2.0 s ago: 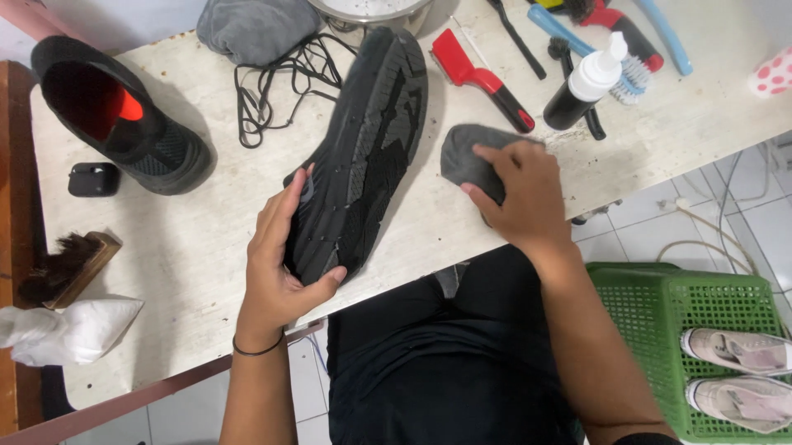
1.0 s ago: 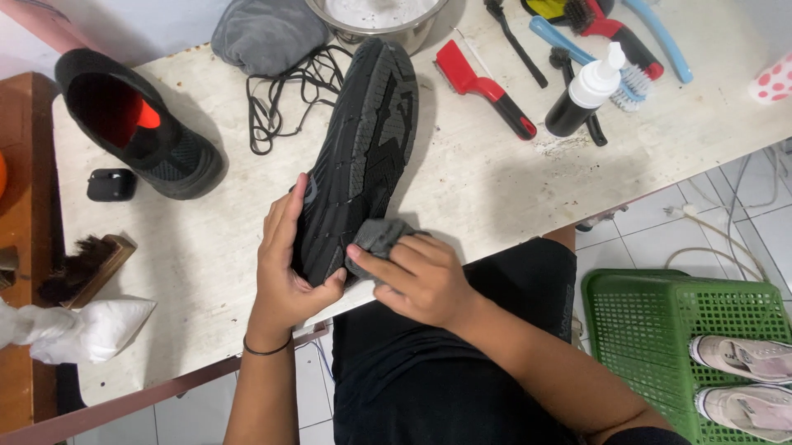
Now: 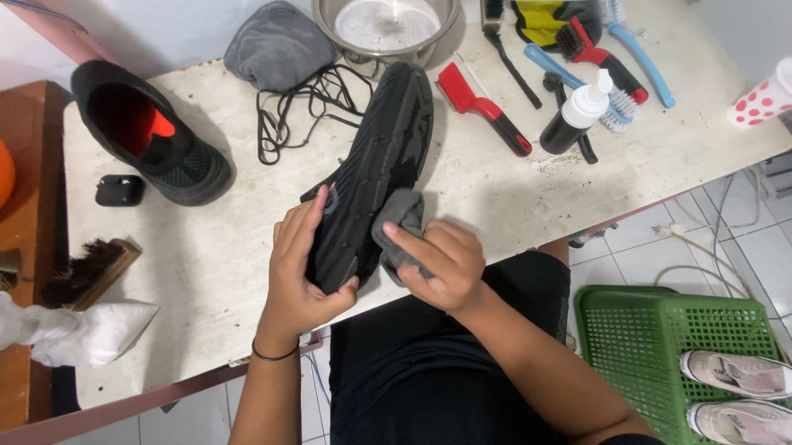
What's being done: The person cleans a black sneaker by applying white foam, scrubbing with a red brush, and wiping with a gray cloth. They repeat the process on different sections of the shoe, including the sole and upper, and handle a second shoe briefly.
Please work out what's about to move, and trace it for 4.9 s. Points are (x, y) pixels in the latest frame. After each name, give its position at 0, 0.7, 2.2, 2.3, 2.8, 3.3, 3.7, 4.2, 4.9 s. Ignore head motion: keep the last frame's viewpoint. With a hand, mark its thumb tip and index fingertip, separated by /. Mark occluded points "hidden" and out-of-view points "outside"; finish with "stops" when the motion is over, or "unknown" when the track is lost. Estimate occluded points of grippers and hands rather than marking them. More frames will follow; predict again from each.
black sneaker: (371, 177) (374, 183) (394, 181) (395, 177) (398, 168) (392, 161) (383, 164) (381, 170) (396, 210)
gray cloth: (401, 229) (430, 223) (452, 238) (472, 236) (445, 258) (435, 231) (435, 241) (415, 262) (506, 208)
left hand: (355, 277)/(321, 191) (369, 283)/(338, 205) (396, 283)/(410, 254) (384, 273)/(408, 250) (394, 264)/(418, 247) (393, 255)/(377, 215) (388, 247)/(346, 207) (404, 260)/(335, 228) (385, 295)/(335, 350)
right hand: (410, 247)/(385, 230) (441, 215)/(420, 197) (437, 227)/(455, 234) (463, 224)/(485, 228) (436, 218)/(452, 206) (430, 215)/(448, 214) (412, 233)/(418, 217) (383, 263)/(388, 244) (456, 247)/(439, 255)

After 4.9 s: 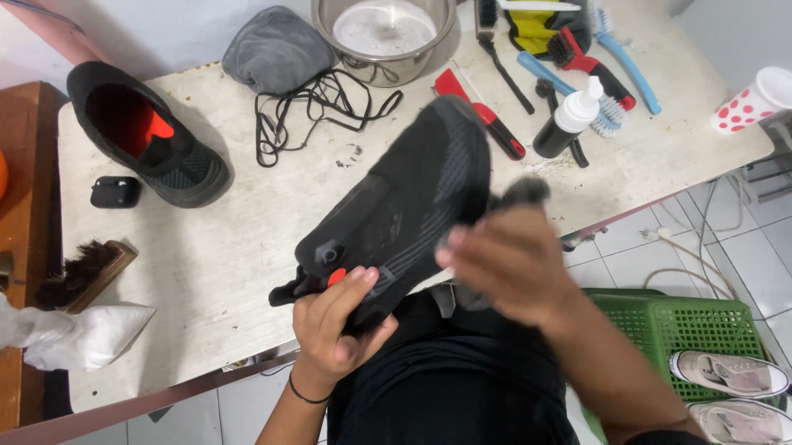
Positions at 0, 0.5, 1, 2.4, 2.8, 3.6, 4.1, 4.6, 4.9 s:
black sneaker: (400, 213) (401, 226) (355, 197) (346, 174) (326, 182) (295, 171) (328, 181) (338, 176) (352, 178)
gray cloth: (507, 210) (518, 199) (471, 175) (468, 154) stops
red brush with flat head and white bristles: (483, 114) (483, 114) (483, 114) (483, 114) (476, 93) (463, 88) (492, 100) (458, 250) (489, 224)
left hand: (388, 298)/(342, 352) (388, 311)/(342, 354) (358, 284)/(279, 277) (389, 215)/(404, 191) (347, 232)/(325, 204) (299, 221)/(264, 189) (360, 236)/(346, 179) (397, 217)/(406, 192) (413, 206)/(430, 186)
right hand: (459, 249)/(443, 256) (494, 179)/(483, 158) (453, 182)/(476, 129) (451, 161)/(463, 112) (483, 104)/(483, 88) (468, 91)/(467, 82) (482, 108)/(486, 95) (446, 259)/(465, 241) (485, 234)/(483, 221)

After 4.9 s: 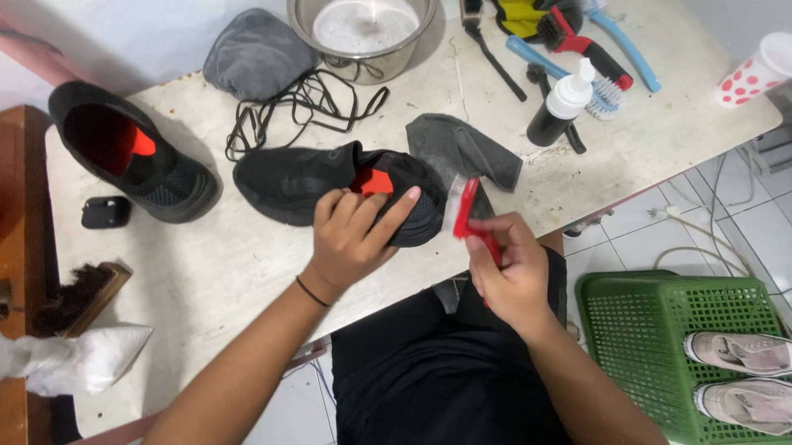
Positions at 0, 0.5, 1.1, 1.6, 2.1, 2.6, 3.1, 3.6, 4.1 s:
black sneaker: (337, 192) (321, 194) (283, 210) (278, 220) (272, 211) (291, 208) (289, 214) (283, 217) (279, 233)
red brush with flat head and white bristles: (476, 229) (455, 218) (418, 212) (408, 226) (412, 230) (425, 240) (419, 246) (399, 243) (399, 219)
black sneaker: (132, 153) (132, 153) (132, 153) (132, 153) (125, 159) (118, 165) stops
left hand: (400, 215)/(415, 195) (382, 210)/(406, 186) (342, 195)/(374, 163) (344, 189)/(368, 153) (337, 194)/(357, 158) (365, 212)/(370, 183) (357, 210)/(365, 181) (339, 188)/(344, 154) (349, 190)/(336, 132)
right hand: (473, 239)/(471, 225) (459, 220)/(453, 211) (423, 202)/(411, 206) (406, 211)/(403, 221) (409, 218)/(399, 221) (423, 232)/(410, 229) (411, 249)/(404, 249) (387, 251)/(385, 249) (392, 224)/(388, 217)

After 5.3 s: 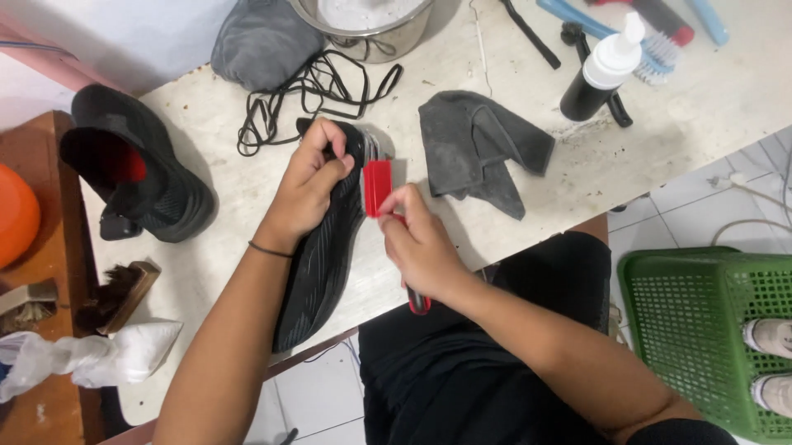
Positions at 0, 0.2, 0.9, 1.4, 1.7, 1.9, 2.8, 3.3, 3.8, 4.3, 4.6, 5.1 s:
red brush with flat head and white bristles: (391, 222) (396, 196) (394, 183) (407, 203) (406, 183) (401, 217) (402, 202) (389, 222) (366, 237) (350, 211) (349, 225) (364, 186)
left hand: (346, 158)/(339, 153) (349, 159)/(339, 155) (340, 166)/(327, 163) (336, 169)/(325, 168) (339, 172)/(327, 173) (331, 165)/(318, 161) (315, 176)/(289, 180) (322, 165)/(300, 171) (306, 158)/(284, 159) (287, 154)/(265, 157) (289, 148)/(265, 154) (289, 157)/(265, 160)
right hand: (388, 219)/(382, 214) (398, 193)/(392, 185) (395, 174)/(393, 159) (400, 197)/(398, 182) (398, 191)/(397, 174) (397, 218)/(391, 204) (403, 199)/(401, 188) (381, 218)/(386, 211) (357, 236)/(359, 231) (346, 218)/(348, 212) (344, 226)/(349, 222) (361, 176)/(367, 169)

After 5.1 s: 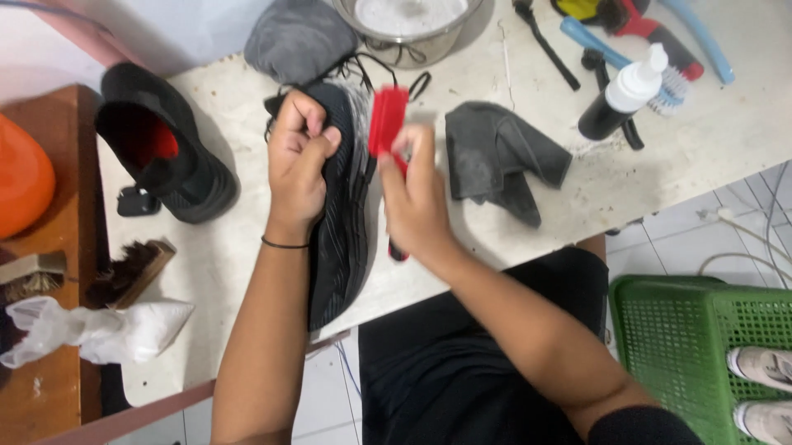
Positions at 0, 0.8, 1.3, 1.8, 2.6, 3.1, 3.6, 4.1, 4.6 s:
black sneaker: (337, 204) (338, 201) (339, 199) (340, 205) (430, 253) (418, 235) (356, 213) (346, 206) (355, 222)
gray cloth: (504, 157) (504, 157) (504, 157) (504, 157) (504, 157) (504, 157) (504, 157) (491, 177) (379, 137)
red brush with flat head and white bristles: (392, 161) (403, 162) (403, 182) (411, 205) (533, 164) (566, 176) (536, 105) (557, 105) (557, 105)
left hand: (323, 127)/(300, 128) (318, 142)/(295, 146) (321, 134)/(297, 141) (312, 133)/(289, 138) (468, 240)/(468, 255) (448, 214)/(439, 227) (322, 138)/(302, 137) (301, 133)/(284, 132) (330, 127)/(314, 128)
right hand: (391, 151)/(397, 145) (396, 163)/(402, 155) (394, 190)/(405, 187) (406, 207)/(406, 198) (501, 157)/(506, 167) (540, 163)/(544, 179) (522, 110)/(529, 98) (475, 135)/(477, 129) (366, 167)/(373, 96)

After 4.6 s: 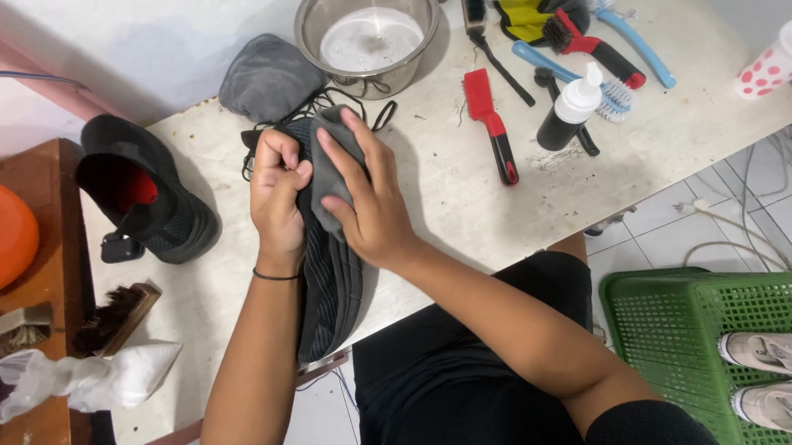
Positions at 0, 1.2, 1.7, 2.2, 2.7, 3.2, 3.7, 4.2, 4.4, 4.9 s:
black sneaker: (325, 247) (334, 239) (354, 245) (359, 255) (323, 246) (376, 270) (382, 255) (371, 248) (372, 251) (372, 276)
gray cloth: (332, 167) (350, 163) (393, 179) (394, 195) (425, 232) (468, 247) (498, 224) (492, 241) (497, 265) (477, 257)
left hand: (293, 160)/(278, 162) (299, 155)/(286, 156) (355, 178)/(341, 178) (365, 191)/(355, 192) (349, 218)/(354, 233) (420, 267)/(414, 281) (464, 271)/(476, 266) (479, 295)/(460, 286) (462, 301)/(451, 306) (442, 290)/(434, 305)
right hand: (322, 196)/(321, 130) (337, 125)/(323, 98) (356, 118)/(343, 110) (400, 180)/(398, 136) (422, 220)/(416, 194) (450, 297)/(407, 262) (551, 218)/(484, 223) (558, 261)/(478, 243) (541, 294)/(489, 263) (525, 316)/(462, 281)

